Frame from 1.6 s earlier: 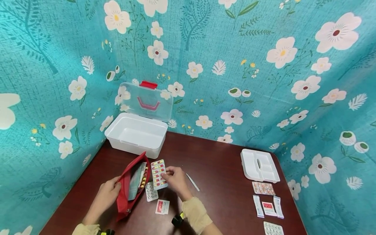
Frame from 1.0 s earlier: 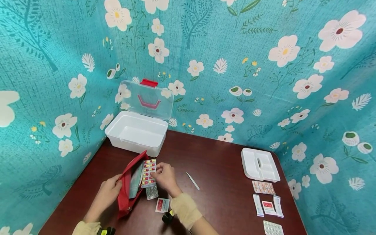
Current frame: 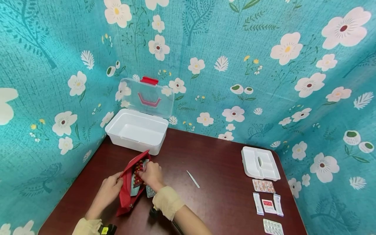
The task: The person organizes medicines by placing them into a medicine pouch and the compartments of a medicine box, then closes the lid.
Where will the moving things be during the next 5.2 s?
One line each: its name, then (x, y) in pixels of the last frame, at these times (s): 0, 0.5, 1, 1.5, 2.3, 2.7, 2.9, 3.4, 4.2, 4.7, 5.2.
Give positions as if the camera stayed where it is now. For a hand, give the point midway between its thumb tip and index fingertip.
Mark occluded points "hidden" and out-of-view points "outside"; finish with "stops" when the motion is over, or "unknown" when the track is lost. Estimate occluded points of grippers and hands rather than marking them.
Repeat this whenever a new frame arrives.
red and white square sachet: (162, 203) (162, 203) (162, 203) (163, 203) (162, 202) (165, 201) (165, 199) (166, 192) (162, 180) (155, 176) (146, 176)
right hand: (144, 175) (140, 175) (161, 176) (165, 198) (166, 202) (170, 199) (172, 198) (170, 190) (167, 181) (161, 175) (151, 173)

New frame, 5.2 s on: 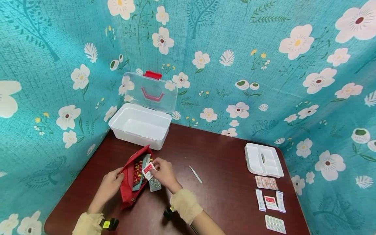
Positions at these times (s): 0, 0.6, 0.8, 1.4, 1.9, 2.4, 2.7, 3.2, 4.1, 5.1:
red and white square sachet: (149, 171) (138, 171) (137, 168) stops
small silver pill blister pack: (155, 183) (155, 183) (155, 183) (155, 183) (155, 182) (157, 182) (159, 181) (168, 171) (145, 175) (138, 183)
right hand: (154, 168) (146, 168) (149, 167) (160, 168) (159, 175) (160, 179) (163, 177) (171, 170) (150, 169) (140, 185)

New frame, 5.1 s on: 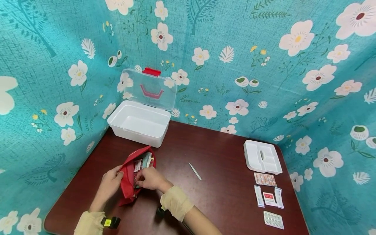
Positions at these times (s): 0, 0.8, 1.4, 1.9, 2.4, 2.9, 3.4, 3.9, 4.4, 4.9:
red zippered pouch: (133, 174) (133, 174) (131, 173) (130, 173) (129, 172) (127, 173) (127, 173) (127, 172) (123, 171) (131, 168)
pale tweezers: (195, 171) (194, 169) (193, 167) (190, 167) (171, 165) (146, 164) (138, 162) hidden hidden hidden
left hand: (126, 168) (122, 169) (121, 169) (120, 169) (118, 169) (117, 170) (117, 170) (115, 169) (118, 169) (132, 189)
right hand: (140, 182) (179, 156) (196, 168) (194, 168) (172, 159) (146, 159) (142, 151) (149, 156) (143, 156) (143, 157)

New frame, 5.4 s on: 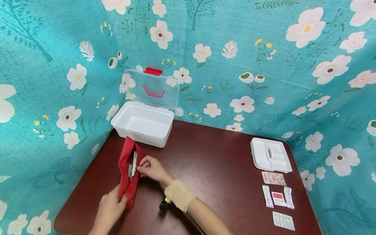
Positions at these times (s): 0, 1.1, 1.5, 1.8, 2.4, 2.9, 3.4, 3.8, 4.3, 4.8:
red zippered pouch: (129, 172) (129, 170) (130, 171) (133, 172) (134, 178) (135, 176) (143, 183) (146, 160) (143, 127) (145, 118)
left hand: (128, 192) (132, 195) (133, 195) (129, 199) (117, 201) (115, 194) (123, 192) (128, 172) (122, 130) (124, 115)
right hand: (140, 170) (131, 199) (133, 195) (140, 184) (164, 150) (158, 154) (169, 161) (175, 151) (172, 130) (166, 123)

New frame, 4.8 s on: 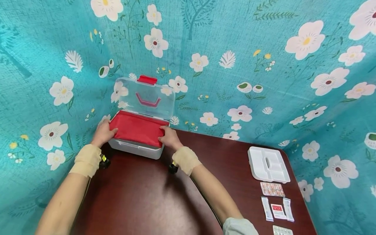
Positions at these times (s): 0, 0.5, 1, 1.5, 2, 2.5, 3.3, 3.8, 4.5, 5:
red zippered pouch: (138, 129) (139, 132) (139, 136) (144, 136) stops
white compartment tray: (269, 164) (269, 164) (269, 164) (269, 164) (269, 164) (266, 162) (233, 164) (218, 172) (211, 182) (206, 188)
left hand: (116, 126) (121, 128) (128, 134) (141, 140) (151, 168) (154, 173) (180, 177) (206, 177) (196, 189) (190, 196)
right hand: (161, 133) (158, 139) (159, 140) (192, 139) (263, 154) (273, 162) (240, 163) (223, 173) (233, 186) unknown

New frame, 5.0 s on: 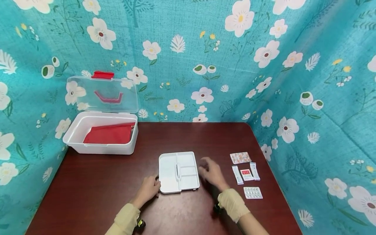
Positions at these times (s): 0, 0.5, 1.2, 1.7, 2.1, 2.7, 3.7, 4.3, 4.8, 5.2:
orange capsule blister pack: (240, 157) (239, 158) (239, 150) (215, 151) (191, 157) (170, 169) (166, 175) stops
white stick packet: (237, 175) (237, 175) (237, 175) (237, 175) (237, 175) (237, 175) (237, 175) (237, 175) (237, 175) (230, 173)

